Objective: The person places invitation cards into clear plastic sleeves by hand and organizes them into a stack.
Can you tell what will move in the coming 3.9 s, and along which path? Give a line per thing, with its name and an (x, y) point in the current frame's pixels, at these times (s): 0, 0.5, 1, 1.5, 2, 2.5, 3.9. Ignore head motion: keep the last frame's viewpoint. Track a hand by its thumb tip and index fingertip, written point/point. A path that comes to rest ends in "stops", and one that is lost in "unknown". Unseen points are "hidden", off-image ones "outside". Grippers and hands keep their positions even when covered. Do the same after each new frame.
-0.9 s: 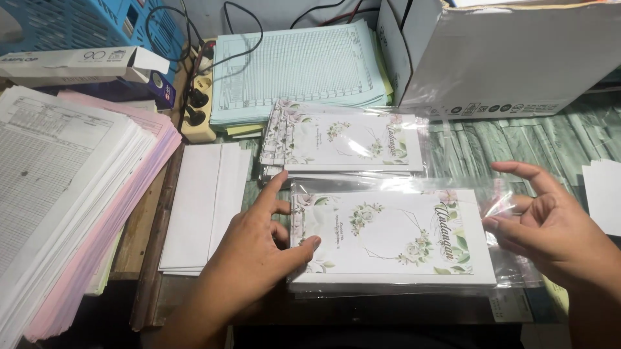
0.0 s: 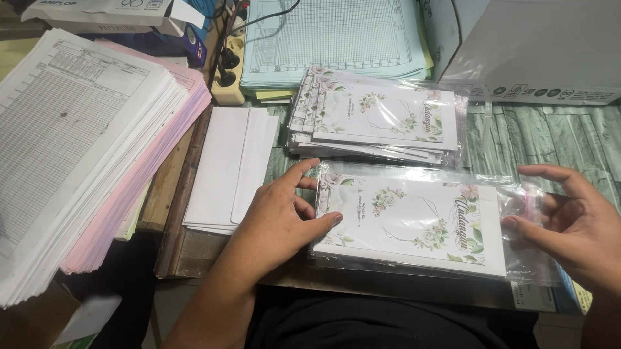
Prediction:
left hand: (339, 220)/(319, 162) (337, 217)/(323, 172) (339, 131)/(330, 107) (296, 101)/(299, 105) (331, 116)/(296, 98) (327, 116)/(302, 94) (333, 104)/(306, 61)
right hand: (510, 226)/(517, 172) (511, 219)/(511, 176) (529, 153)/(529, 121) (478, 118)/(476, 107) (477, 120)/(466, 110) (470, 123)/(468, 103) (463, 108)/(474, 96)

